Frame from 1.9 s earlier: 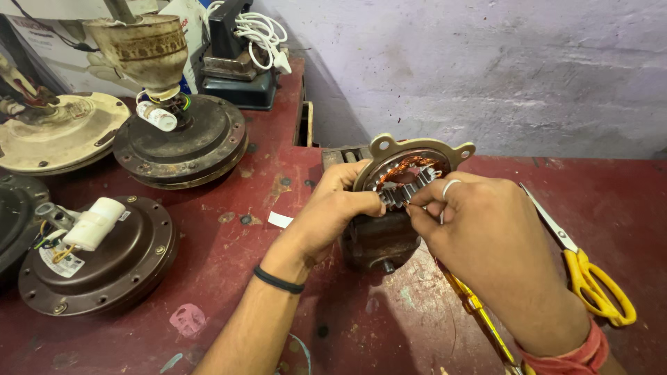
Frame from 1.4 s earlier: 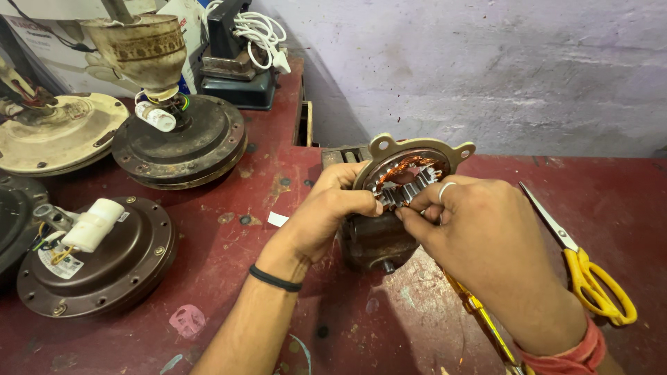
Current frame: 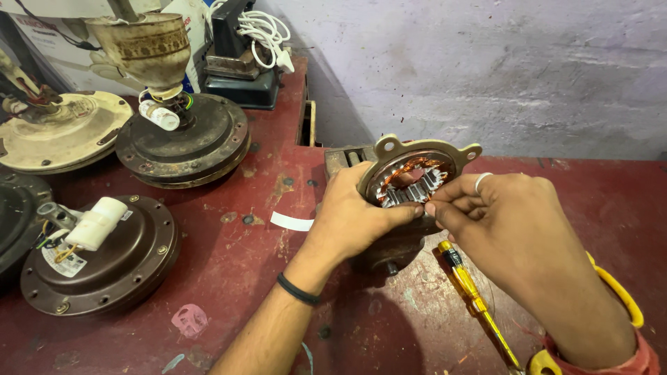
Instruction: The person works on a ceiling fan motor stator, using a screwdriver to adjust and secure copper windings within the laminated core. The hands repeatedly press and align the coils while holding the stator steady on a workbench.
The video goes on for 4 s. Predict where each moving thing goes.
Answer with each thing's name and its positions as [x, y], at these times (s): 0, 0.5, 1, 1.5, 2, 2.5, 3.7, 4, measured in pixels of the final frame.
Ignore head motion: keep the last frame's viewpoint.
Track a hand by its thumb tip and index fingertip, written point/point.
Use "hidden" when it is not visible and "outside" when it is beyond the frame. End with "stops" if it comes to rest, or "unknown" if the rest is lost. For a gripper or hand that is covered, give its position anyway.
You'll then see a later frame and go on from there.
left hand: [418, 211]/[411, 179] [416, 212]/[415, 182] [420, 209]/[410, 181] [411, 212]/[399, 191] [420, 209]/[414, 170] [413, 212]/[412, 176] [412, 205]/[399, 179] [412, 207]/[405, 173]
right hand: [434, 205]/[438, 198] [439, 216]/[447, 209] [426, 200]/[460, 186] [424, 204]/[438, 158] [425, 206]/[439, 160] [461, 233]/[454, 232] [424, 206]/[434, 162] [426, 201]/[424, 165]

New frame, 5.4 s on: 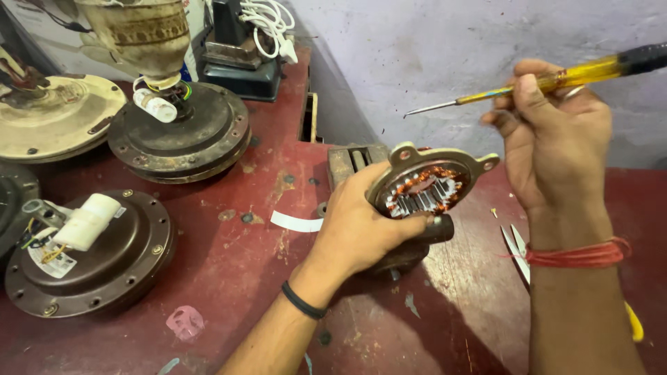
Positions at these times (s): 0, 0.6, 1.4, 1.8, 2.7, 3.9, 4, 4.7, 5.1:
yellow tester screwdriver: [552, 81] [503, 42] [461, 64] [435, 63] [407, 69] [394, 91] [396, 88] [413, 67] [408, 71]
left hand: [424, 220]/[420, 180] [429, 218]/[416, 195] [427, 220]/[416, 196] [427, 221]/[412, 199] [430, 222]/[413, 198] [429, 222]/[404, 209] [429, 222]/[402, 211] [429, 224]/[416, 200] [430, 226]/[418, 204]
right hand: [528, 77]/[529, 70] [485, 86]/[485, 65] [441, 112]/[431, 83] [432, 120]/[413, 97] [423, 131]/[399, 105] [407, 137]/[389, 124] [407, 135]/[389, 123] [427, 122]/[406, 103] [427, 127]/[403, 107]

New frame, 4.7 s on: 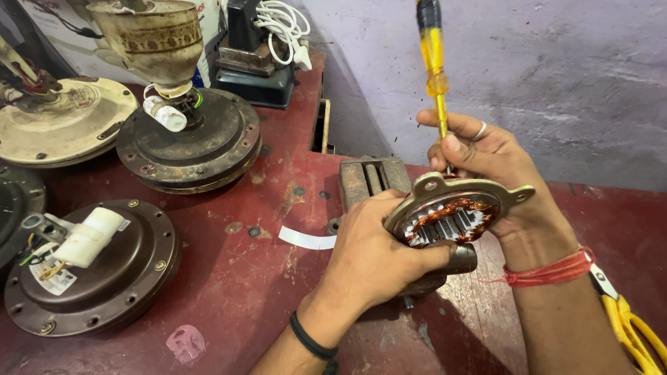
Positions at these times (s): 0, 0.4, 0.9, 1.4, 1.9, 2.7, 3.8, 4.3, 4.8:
yellow tester screwdriver: [438, 84] [433, 90] [421, 96] [415, 118] [414, 120] outside outside outside outside
left hand: [448, 253]/[434, 224] [449, 255]/[435, 228] [450, 252]/[436, 227] [450, 257]/[426, 236] [448, 249]/[419, 227] [443, 253]/[443, 208] [441, 251]/[441, 208] [447, 252]/[438, 213] [445, 251]/[437, 213]
right hand: [448, 140]/[425, 118] [448, 146]/[421, 122] [436, 150]/[413, 128] [430, 157]/[412, 152] [444, 168]/[427, 159] [600, 296]/[638, 306] [475, 287]/[510, 303] [463, 286]/[489, 309] [468, 288]/[489, 307]

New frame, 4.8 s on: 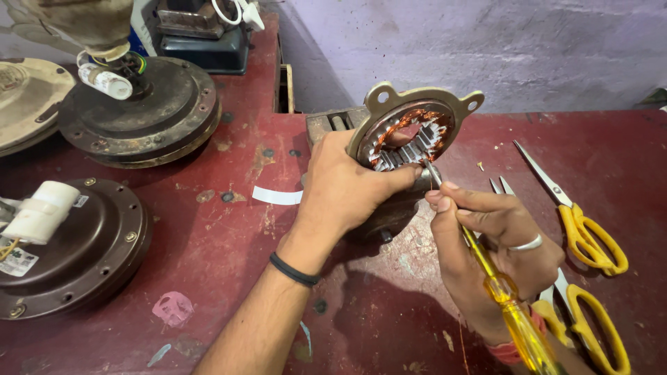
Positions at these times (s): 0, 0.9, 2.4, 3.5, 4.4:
yellow tester screwdriver: [501, 289] outside [659, 124] stops
left hand: [414, 173]/[403, 139] [412, 174]/[405, 143] [417, 172]/[407, 136] [420, 177]/[409, 135] [463, 247]/[476, 217]
right hand: [438, 201]/[458, 213] [540, 192]/[570, 196] [429, 180]/[427, 181] outside/[527, 361] [480, 328]/[469, 316]

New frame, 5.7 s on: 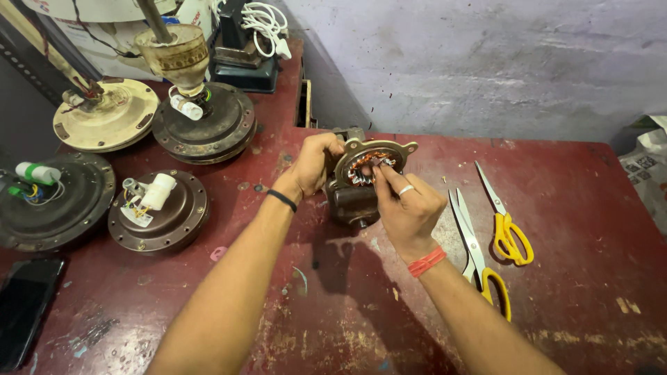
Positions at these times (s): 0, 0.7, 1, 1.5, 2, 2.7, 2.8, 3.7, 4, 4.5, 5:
left hand: [338, 144]/[348, 149] [339, 141]/[352, 151] [339, 144]/[360, 152] [337, 142]/[355, 151] [332, 153]/[351, 150] [365, 188]/[367, 170] [372, 181]/[372, 160] [376, 184]/[368, 156] stops
right hand: [377, 170]/[382, 165] [380, 188]/[388, 183] [390, 209]/[389, 212] [384, 201]/[390, 195] [372, 192]/[378, 180] [377, 188]/[382, 181] [378, 188]/[384, 181] [393, 181]/[394, 190] [399, 188]/[398, 198] [402, 208]/[401, 219] [388, 196]/[395, 194]

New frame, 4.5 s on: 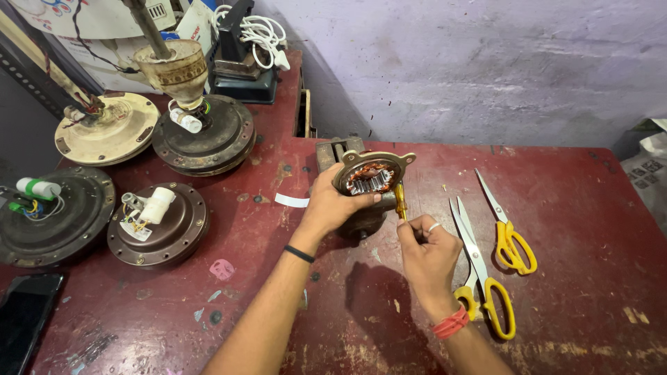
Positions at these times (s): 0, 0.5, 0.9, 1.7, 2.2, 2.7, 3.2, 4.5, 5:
right hand: [404, 221]/[402, 232] [389, 210]/[397, 207] [389, 189]/[390, 199] [395, 204]/[395, 214] [386, 194]/[406, 162] [385, 193]/[394, 160] [383, 190]/[394, 161] [385, 193]/[398, 158] [387, 194]/[404, 161]

